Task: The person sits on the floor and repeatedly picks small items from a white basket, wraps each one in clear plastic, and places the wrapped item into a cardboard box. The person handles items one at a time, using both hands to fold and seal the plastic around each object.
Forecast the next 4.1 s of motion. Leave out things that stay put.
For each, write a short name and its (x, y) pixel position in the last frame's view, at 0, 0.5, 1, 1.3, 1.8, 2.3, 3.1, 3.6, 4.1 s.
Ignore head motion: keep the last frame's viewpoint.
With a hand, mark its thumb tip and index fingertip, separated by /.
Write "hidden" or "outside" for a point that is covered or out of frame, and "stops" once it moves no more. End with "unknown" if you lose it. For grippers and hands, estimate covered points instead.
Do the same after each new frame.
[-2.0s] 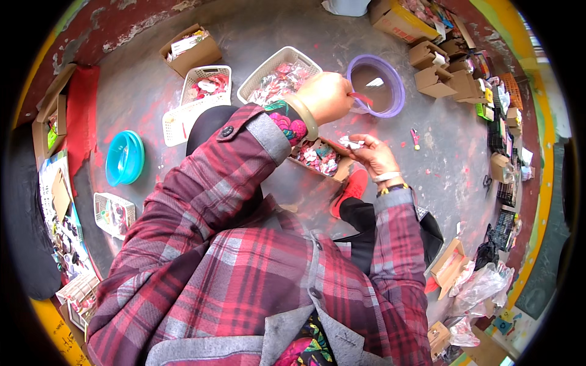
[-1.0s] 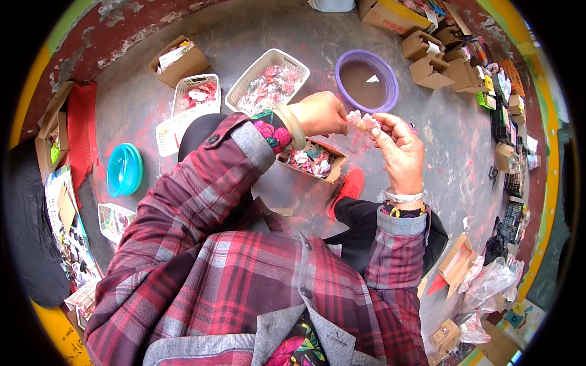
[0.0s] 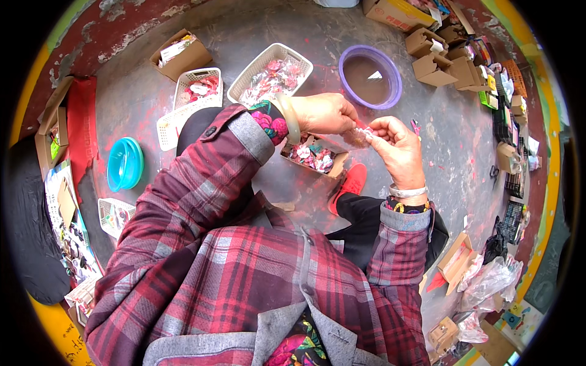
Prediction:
small clear plastic bag: (355, 135) (355, 135) (355, 133) (353, 140) (357, 133) (361, 127) (362, 122) (359, 128) (363, 131)
left hand: (351, 127)/(354, 128) (361, 123)/(360, 128) (363, 115)/(368, 123) (364, 126)/(365, 132) (359, 93)/(366, 106) (365, 103)/(366, 105) (357, 97)/(364, 105) (360, 121)/(363, 123) (363, 119)/(368, 122)
right hand: (370, 137)/(371, 128) (367, 136)/(372, 124) (373, 131)/(373, 120) (367, 139)/(368, 124) (384, 119)/(376, 119) (379, 115)/(375, 116) (385, 111)/(387, 107) (367, 119)/(369, 116) (377, 118)/(377, 116)

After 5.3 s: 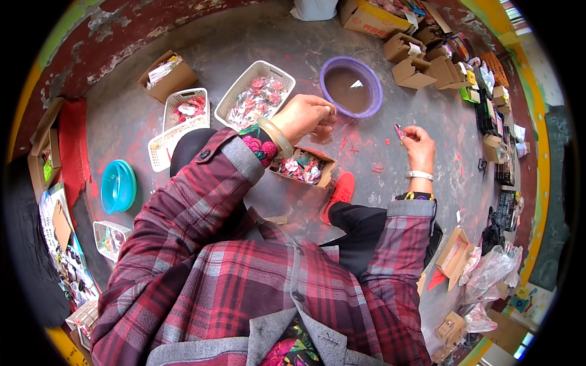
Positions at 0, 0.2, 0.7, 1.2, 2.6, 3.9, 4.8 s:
pink and white flower ornament: (320, 136) (321, 137) (323, 138) (323, 139) (336, 137) (339, 144) (341, 143)
small clear plastic bag: (323, 133) (324, 133) (326, 134) (325, 135) (338, 132) (342, 137) (342, 138)
left hand: (329, 108)/(334, 114) (330, 110)/(335, 115) (332, 110)/(336, 115) (334, 112)/(338, 116) (338, 105)/(343, 109) (341, 108)/(346, 103) (349, 118)/(346, 115)
right hand: (405, 134)/(403, 135) (408, 129)/(406, 130) (444, 120)/(427, 119) (466, 139)/(462, 136) (358, 117)/(355, 113) (367, 119)/(360, 114) (356, 119)/(354, 118)

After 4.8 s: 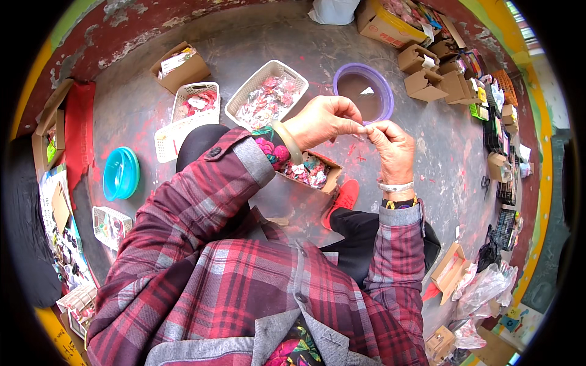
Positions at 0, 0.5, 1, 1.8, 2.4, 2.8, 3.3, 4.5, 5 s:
pink and white flower ornament: (353, 152) (351, 147) (352, 145) (345, 140) (349, 149) (255, 61) hidden hidden hidden
small clear plastic bag: (353, 147) (352, 144) (355, 137) (347, 136) (350, 143) (256, 55) hidden hidden hidden
left hand: (362, 127)/(359, 124) (361, 127)/(355, 127) (362, 119)/(360, 115) (359, 114)/(359, 119) (351, 120)/(348, 126) (247, 48)/(249, 49) (257, 94)/(257, 94) (172, 156)/(174, 157) (201, 140)/(198, 136)
right hand: (369, 129)/(368, 128) (373, 130)/(372, 134) (380, 124)/(377, 125) (375, 131)/(373, 132) (377, 125)/(369, 130) (399, 139)/(389, 143) (367, 140)/(363, 147) (345, 143)/(343, 150) (336, 144)/(335, 150)

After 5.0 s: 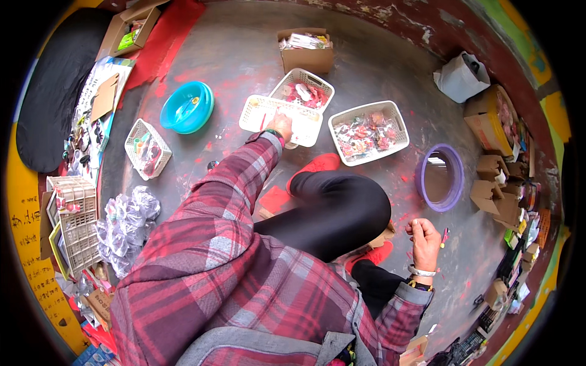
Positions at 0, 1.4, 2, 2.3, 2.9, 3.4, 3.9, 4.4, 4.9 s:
small clear plastic bag: hidden hidden hidden hidden (374, 104) (443, 238) (445, 235) (454, 234) (441, 246)
left hand: (289, 130)/(287, 123) (281, 122)/(281, 118) (280, 120)/(279, 120) (281, 119)/(281, 115) (367, 100)/(372, 97) (458, 216)/(459, 216) (459, 216)/(455, 212) (450, 225)/(454, 220) (438, 236)/(462, 223)
right hand: (416, 222)/(411, 225) (408, 221)/(405, 224) (407, 220)/(405, 224) (408, 220)/(404, 224) (413, 217)/(408, 218) (444, 255)/(458, 252) (459, 250)/(452, 245) (465, 249)/(456, 241) (450, 246)/(448, 240)

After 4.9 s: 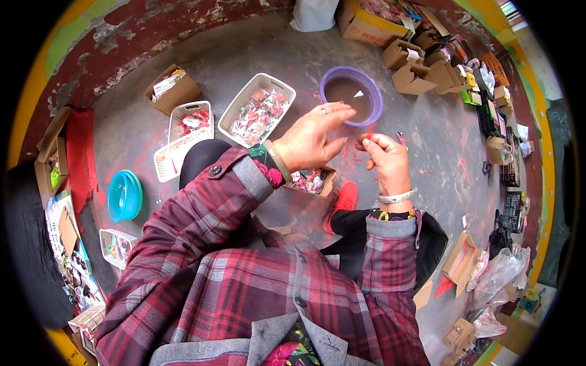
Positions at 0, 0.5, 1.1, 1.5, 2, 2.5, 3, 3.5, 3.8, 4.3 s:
small clear plastic bag: (359, 146) (349, 147) (349, 150) (347, 151) (345, 151) (343, 131) (329, 124) (310, 111) stops
left hand: (341, 141)/(353, 111) (343, 147)/(337, 142) (340, 151)/(348, 150) (341, 151)/(347, 147) (337, 152)/(341, 148) (333, 141)/(338, 137) (318, 119)/(318, 116) (300, 110)/(296, 106) (300, 116)/(297, 114) (298, 114)/(295, 113)
right hand: (367, 139)/(361, 137) (359, 154)/(357, 149) (353, 153)/(354, 150) (348, 153)/(353, 152) (344, 154)/(350, 152) (349, 148)/(350, 143) (350, 140)/(350, 137) (290, 170)/(293, 165) (287, 166)/(289, 159) (294, 164)/(293, 164)

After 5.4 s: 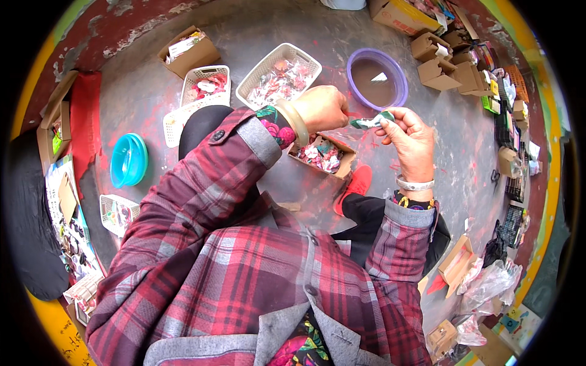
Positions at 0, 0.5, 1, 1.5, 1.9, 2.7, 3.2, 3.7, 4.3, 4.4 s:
small clear plastic bag: (352, 120) (353, 126) (352, 131) (348, 133) (348, 119) (343, 96) (343, 101) (345, 101) (342, 95) (340, 95)
green and white bow ornament: (373, 121) (362, 123) (355, 130) (343, 137) (342, 124) (336, 102) stops
purple-grey and white ornament: hidden hidden hidden hidden hidden hidden hidden (316, 151) (350, 121) (367, 117)
left hand: (345, 121)/(342, 115) (354, 120)/(350, 115) (360, 117)/(355, 121) (361, 116)/(355, 124) (356, 97)/(352, 106) (340, 73)/(341, 84) (342, 80)/(342, 89) (344, 79)/(344, 90) (342, 74)/(343, 86) (341, 74)/(342, 86)
right hand: (386, 120)/(385, 111) (372, 122)/(372, 113) (371, 125)/(373, 121) (360, 125)/(359, 127) (392, 105)/(384, 101) (325, 158)/(319, 155) (303, 159)/(299, 155) (319, 154)/(318, 150) (358, 131)/(355, 123) (376, 127)/(372, 116)

